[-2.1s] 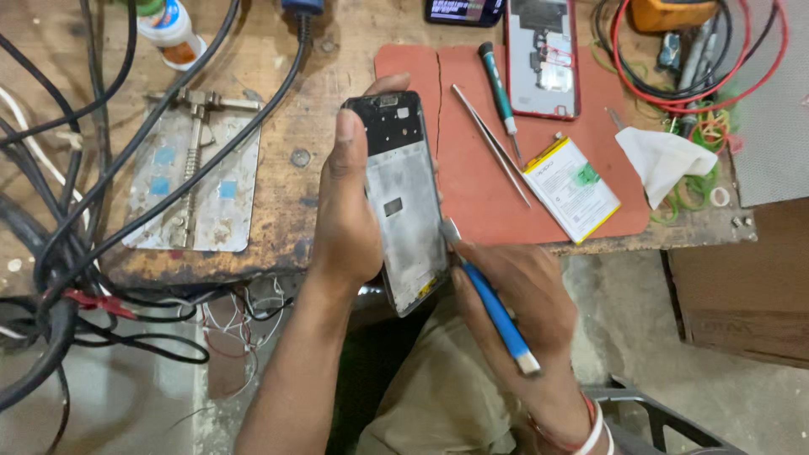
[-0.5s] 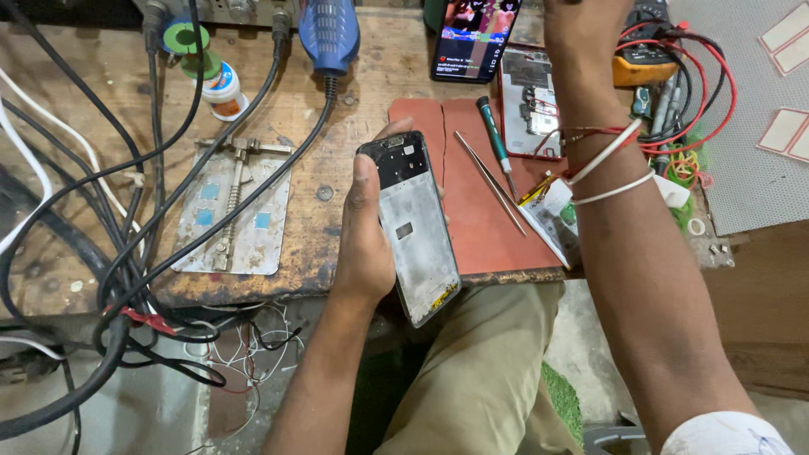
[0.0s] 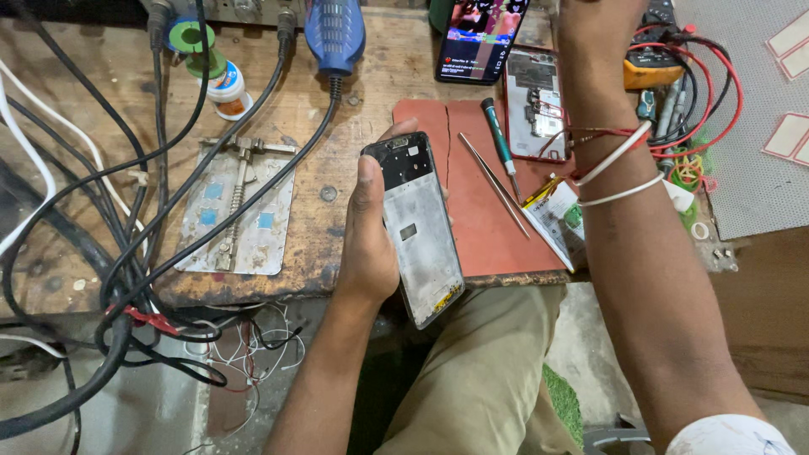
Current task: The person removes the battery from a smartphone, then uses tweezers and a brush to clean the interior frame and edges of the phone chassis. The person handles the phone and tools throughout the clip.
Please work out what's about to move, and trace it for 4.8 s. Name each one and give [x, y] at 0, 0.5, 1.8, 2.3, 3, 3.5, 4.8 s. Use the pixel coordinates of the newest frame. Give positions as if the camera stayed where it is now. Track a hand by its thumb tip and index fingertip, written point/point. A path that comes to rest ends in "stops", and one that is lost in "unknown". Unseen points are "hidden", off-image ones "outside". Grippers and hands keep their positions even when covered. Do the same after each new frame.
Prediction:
blue-handled brush with metal scraper tip: hidden [577, 9] outside [543, 7] [692, 68] [537, 329] [543, 334]
left hand: [357, 162]/[413, 129] [356, 163]/[410, 128] [348, 162]/[408, 128] [348, 163]/[406, 127] [346, 161]/[403, 123] [353, 166]/[404, 131] [388, 158]/[442, 146]

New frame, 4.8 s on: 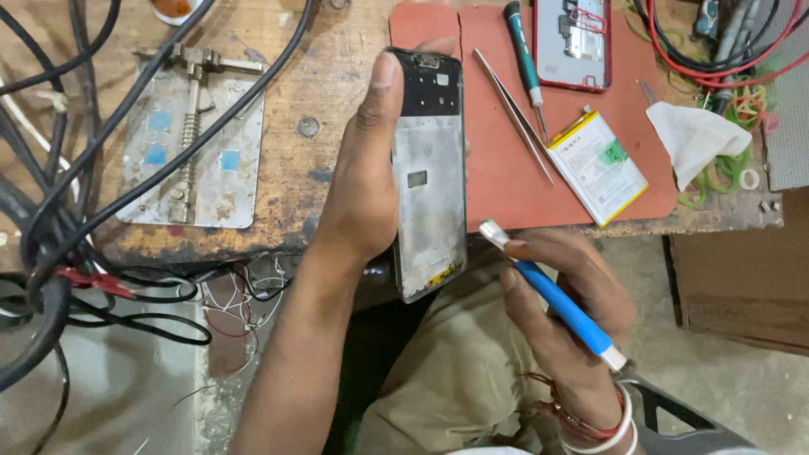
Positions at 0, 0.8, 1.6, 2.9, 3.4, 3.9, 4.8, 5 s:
black and silver phone chassis: [429, 176] [431, 209] [442, 203] [439, 198] [442, 202] stops
blue-handled brush with metal scraper tip: [560, 303] [554, 247] [559, 112] [559, 133] [552, 164] [558, 180] [525, 68] [549, 179]
left hand: [378, 59]/[454, 50] [438, 182]/[406, 92] [427, 155]/[432, 106] [424, 148]/[411, 93] [423, 149]/[415, 98] [419, 152]/[405, 99] [427, 156]/[408, 108] [427, 150]/[410, 100]
right hand: [503, 269]/[521, 249] [491, 222]/[503, 192] [494, 130]/[498, 112] [489, 181]/[515, 146] [491, 200]/[507, 174] [488, 207]/[512, 177] [473, 124]/[494, 101] [492, 206]/[495, 190]

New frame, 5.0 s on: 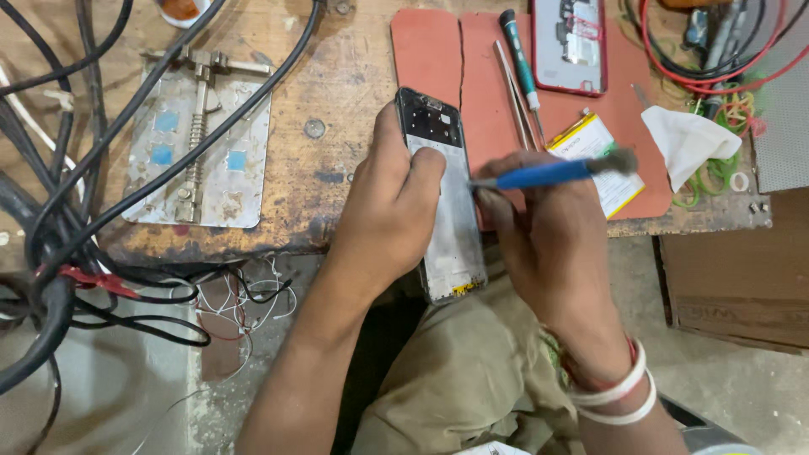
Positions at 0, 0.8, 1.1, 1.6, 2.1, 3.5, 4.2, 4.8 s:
blue-handled brush with metal scraper tip: [547, 173] [570, 247] [525, 78] [534, 94] [559, 219] [514, 41] [518, 34] [510, 70]
right hand: [492, 200]/[496, 184] [497, 252]/[508, 229] [471, 129]/[490, 94] [479, 145]/[500, 108] [505, 252]/[506, 221] [476, 118]/[494, 69] [469, 111]/[487, 60] [473, 133]/[487, 92]

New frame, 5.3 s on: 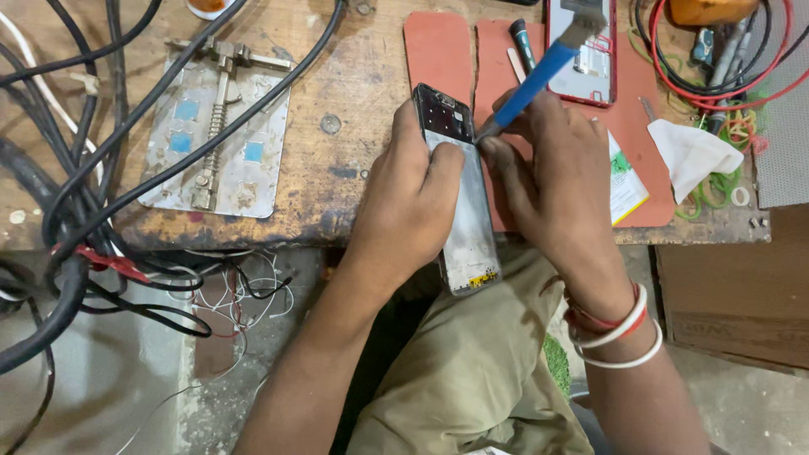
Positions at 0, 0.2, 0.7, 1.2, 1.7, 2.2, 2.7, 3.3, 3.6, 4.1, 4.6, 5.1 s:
blue-handled brush with metal scraper tip: [537, 78] [524, 59] [516, 41] [482, 34] [478, 72] [504, 40] [508, 64] [521, 76] [520, 121] [520, 52] [515, 68] [535, 176]
left hand: [448, 144]/[432, 110] [451, 146]/[438, 107] [452, 144]/[438, 118] [450, 148]/[432, 118] [452, 135]/[440, 106] [454, 135]/[440, 96] [450, 140]/[443, 111] [453, 139]/[446, 111] [452, 134]/[446, 96] [446, 140]/[436, 113] [450, 138]/[446, 103] [448, 145]/[423, 98]
right hand: [484, 139]/[505, 104] [489, 120]/[509, 90] [491, 107]/[506, 53] [489, 114]/[489, 70] [485, 126]/[487, 76] [492, 121]/[501, 72] [497, 136]/[511, 92] [498, 150]/[514, 100] [503, 180]/[515, 146] [496, 123]/[517, 72] [496, 142]/[515, 97] [510, 213]/[517, 191]

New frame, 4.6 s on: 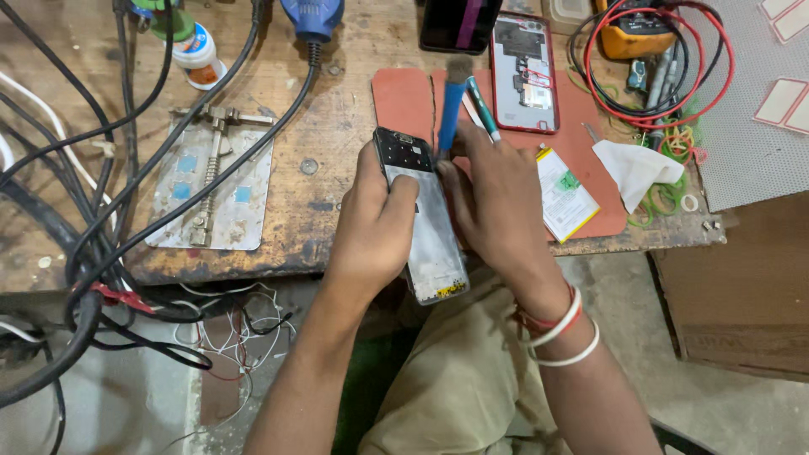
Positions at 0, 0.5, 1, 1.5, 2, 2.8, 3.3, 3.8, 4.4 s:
black and silver phone chassis: [423, 216] [423, 215] [424, 215] [425, 213] [396, 172] [369, 177] [359, 179] [365, 186] [403, 295]
blue-handled brush with metal scraper tip: [450, 114] [482, 198] [487, 221] [499, 240] [643, 255] [501, 181] [498, 226] [499, 247] [546, 224]
left hand: [405, 174]/[401, 146] [405, 180]/[384, 144] [405, 176]/[390, 137] [405, 177]/[398, 139] [389, 168]/[336, 77] [348, 178]/[381, 138] [336, 180]/[381, 144] [357, 207]/[375, 150] [446, 344]/[312, 253]
right hand: [446, 173]/[454, 136] [466, 231]/[468, 211] [469, 253]/[475, 238] [478, 260]/[476, 245] [551, 272]/[586, 241] [453, 209]/[473, 179] [446, 256]/[466, 214] [445, 285]/[464, 249] [507, 264]/[511, 221]

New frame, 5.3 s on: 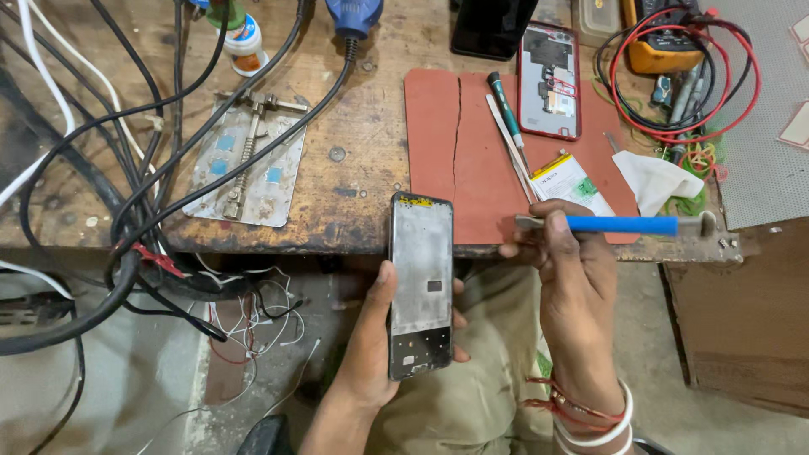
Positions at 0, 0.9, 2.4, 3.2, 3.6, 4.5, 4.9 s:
black and silver phone chassis: [421, 286] [440, 263] stops
blue-handled brush with metal scraper tip: [617, 224] [526, 145] [524, 154] [531, 239] [523, 198] [529, 241] [539, 309]
left hand: [379, 268]/[442, 266] [402, 242]/[459, 249] [418, 241]/[448, 222] [411, 242]/[446, 222] [416, 242]/[446, 221] [418, 250]/[442, 224] [411, 247]/[441, 222]
right hand: [555, 217]/[533, 208] [487, 186]/[503, 147] [482, 202]/[505, 170] [482, 250]/[489, 224] [478, 220]/[489, 197] [485, 252]/[486, 233] [488, 302]/[503, 286]

